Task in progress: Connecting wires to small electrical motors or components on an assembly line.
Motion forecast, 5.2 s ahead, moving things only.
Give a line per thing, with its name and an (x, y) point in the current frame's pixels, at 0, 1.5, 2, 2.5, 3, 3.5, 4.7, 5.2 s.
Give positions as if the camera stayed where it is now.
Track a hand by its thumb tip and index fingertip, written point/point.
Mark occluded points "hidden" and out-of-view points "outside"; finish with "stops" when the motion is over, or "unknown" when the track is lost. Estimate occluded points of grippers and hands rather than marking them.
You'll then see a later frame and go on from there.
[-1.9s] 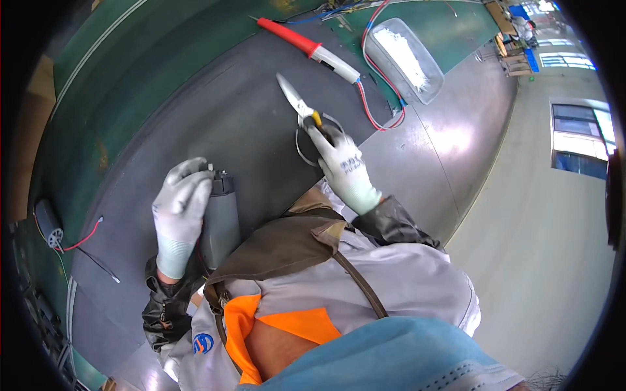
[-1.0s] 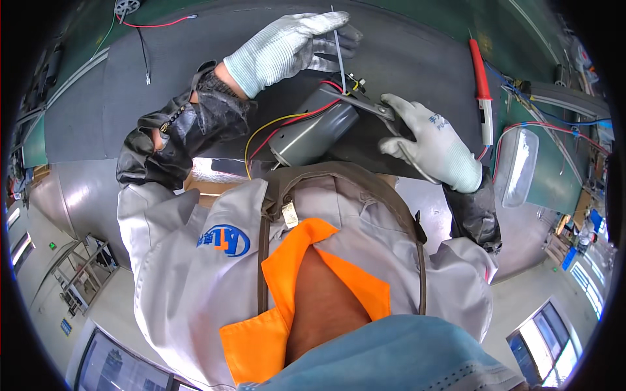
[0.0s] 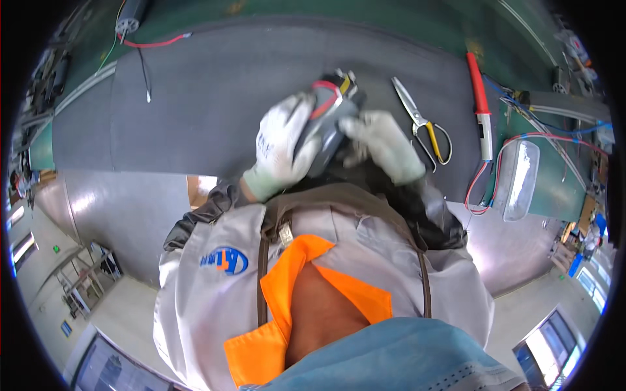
grey motor with wires: (328, 119) hidden hidden outside stops
red and white test probe: (481, 108) (481, 108) (481, 108) (483, 97) (394, 28) (369, 26) (497, 122) (497, 122)
blue test lead with black clip: hidden (363, 98) (367, 95) (353, 94) (356, 103) (368, 105) (389, 27) hidden
left hand: (321, 136)/(317, 99) (329, 59)/(344, 61) (343, 66)/(362, 74) (309, 66)/(329, 62) (319, 75)/(341, 72) (333, 75)/(354, 75) (352, 83)/(361, 72) (424, 75)/(432, 56)
right hand: (341, 118)/(337, 127) (363, 114)/(367, 60) (368, 109)/(374, 55) (474, 115)/(489, 96) (423, 47)/(420, 27) (389, 38)/(389, 28) (396, 66)/(397, 44) (500, 23)/(503, 26)

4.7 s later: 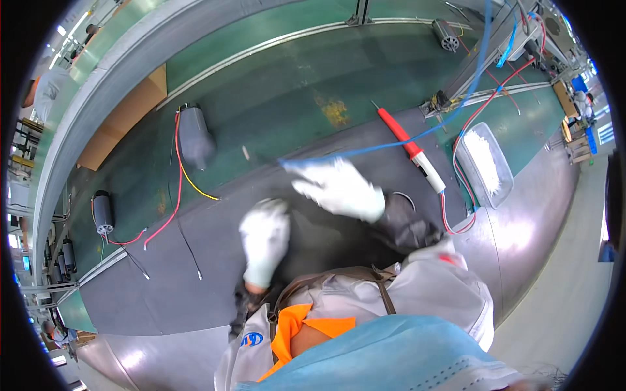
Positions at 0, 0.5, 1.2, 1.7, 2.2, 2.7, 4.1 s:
grey motor with wires: (446, 35) (446, 35) (384, 47) (341, 62) (305, 240) (302, 241) (292, 254)
left hand: (284, 218)/(284, 206) (336, 164)/(331, 143) (342, 152)/(333, 131) (305, 143)/(298, 126) (275, 232)/(260, 216) (234, 243)/(247, 241) (261, 224)/(269, 239)
right hand: (298, 190)/(289, 169) (376, 39)/(380, 38) (437, 30)/(438, 31) (349, 73)/(345, 60) (370, 203)/(350, 188) (318, 205)/(304, 194) (481, 137)/(482, 132)

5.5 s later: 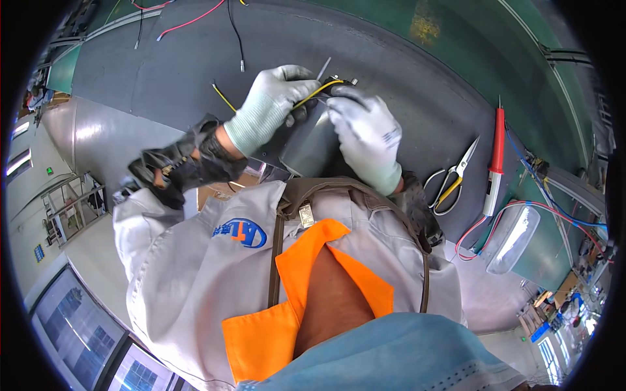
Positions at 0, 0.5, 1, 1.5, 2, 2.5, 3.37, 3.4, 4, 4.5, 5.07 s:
grey motor with wires: (315, 135) (325, 139) (337, 148) (351, 136) (347, 133) (343, 145) (336, 147) (336, 147) (336, 147) (349, 136) outside
scissors with yellow handle: (457, 171) (457, 171) (457, 171) (457, 171) (457, 171) (457, 171) (449, 188) (445, 185) (429, 153) (466, 161) (466, 161)
white cable tie: (323, 70) (351, 88) (377, 101) (397, 114) (388, 93) (360, 111) (376, 96) (375, 94) (274, 105) hidden hidden
left hand: (318, 82)/(317, 86) (339, 95)/(337, 89) (358, 106)/(367, 89) (344, 119)/(349, 98) (352, 124)/(353, 114) (334, 144)/(343, 129) (382, 48)/(394, 71) (383, 48)/(395, 71) (289, 93)/(310, 94) (350, 165)/(358, 117) (341, 22)/(346, 21)
right hand: (339, 111)/(335, 95) (368, 89)/(376, 58) (369, 106)/(361, 89) (434, 114)/(428, 109) (407, 82)/(383, 85) (365, 57)/(348, 61) (427, 206)/(449, 180) (423, 201)/(445, 172) (413, 179)/(431, 149) (362, 153)/(359, 165) (495, 157)/(497, 145)

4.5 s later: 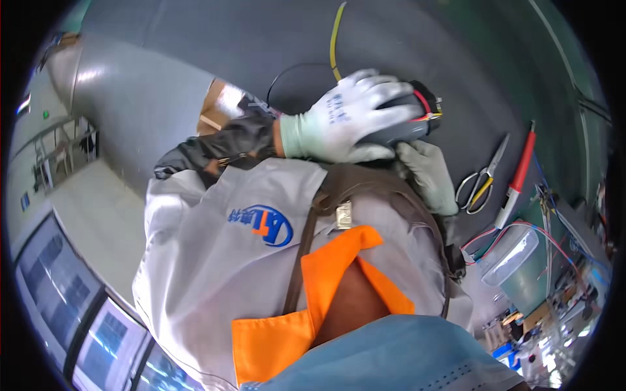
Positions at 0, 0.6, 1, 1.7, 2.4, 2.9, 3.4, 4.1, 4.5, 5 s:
grey motor with wires: (403, 117) outside stops
red and white test probe: (517, 183) (517, 183) (517, 183) (517, 183) (517, 183) (513, 168) (471, 52) (513, 176) (519, 185) (519, 185)
blue test lead with black clip: hidden hidden (438, 125) (442, 106) (438, 106) (438, 107) (436, 106) (441, 109) (499, 175) hidden
left hand: (394, 146)/(415, 100) (415, 2)/(413, 2) (412, 110)/(418, 116) (449, 69)/(458, 82) (446, 77)/(460, 100) (429, 58)/(448, 70) (428, 66)/(444, 78) (434, 57)/(450, 78) (360, 4)/(355, 1) (471, 98)/(493, 86)
right hand: (403, 137)/(393, 148) (518, 174)/(521, 163) (460, 135)/(446, 128) (457, 129)/(475, 92) (446, 115)/(470, 84) (501, 188)/(519, 178) (484, 73)/(486, 60) (483, 178)/(512, 162) (515, 199)/(512, 168) (541, 82)/(551, 73)

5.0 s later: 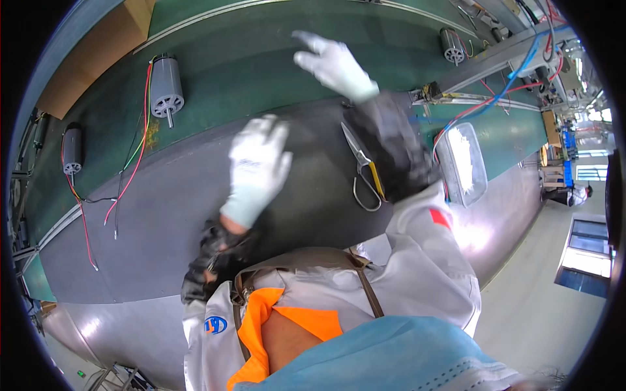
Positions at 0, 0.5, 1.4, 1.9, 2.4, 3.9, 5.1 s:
grey motor with wires: (452, 45) (420, 46) (348, 58) (252, 251) (268, 233) (280, 216) (282, 218)
left hand: (281, 153)/(279, 126) (301, 136)/(292, 111) (296, 94)/(288, 79) (249, 165)/(249, 150) (232, 186)/(243, 206) (260, 181)/(242, 196) (261, 183)/(264, 199)
right hand: (305, 58)/(304, 36) (429, 37)/(430, 34) (366, 51)/(372, 39) (310, 229)/(288, 194) (253, 311)/(241, 301) (490, 145)/(491, 141) (296, 222)/(287, 219)

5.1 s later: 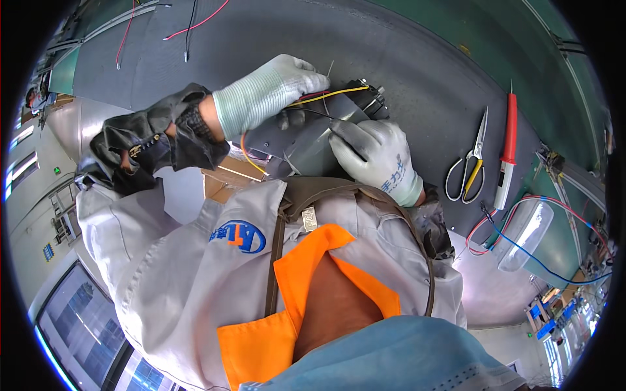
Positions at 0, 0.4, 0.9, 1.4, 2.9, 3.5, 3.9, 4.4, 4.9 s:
grey motor with wires: (331, 132) (329, 142) (338, 145) (338, 142) (339, 145) (352, 147) (340, 147) stops
scissors with yellow handle: (475, 155) (475, 155) (475, 155) (475, 155) (475, 155) (476, 153) (433, 194) (414, 163) (460, 165)
white cable tie: (327, 83) (354, 89) (371, 104) (379, 99) (386, 134) (399, 83) (387, 83) (393, 84) hidden
left hand: (333, 79)/(324, 98) (344, 98)/(342, 93) (357, 107)/(361, 95) (358, 103)/(364, 92) (347, 119)/(350, 111) (375, 129)/(395, 112) (392, 79)/(402, 85) (384, 50)/(410, 64) (201, 172)/(248, 161)
right hand: (342, 148)/(334, 137) (370, 125)/(372, 94) (382, 108)/(390, 68) (392, 108)/(403, 69) (411, 107)/(393, 114) (462, 173)/(480, 163) (428, 219)/(450, 198) (396, 195)/(427, 143) (435, 175)/(456, 160)

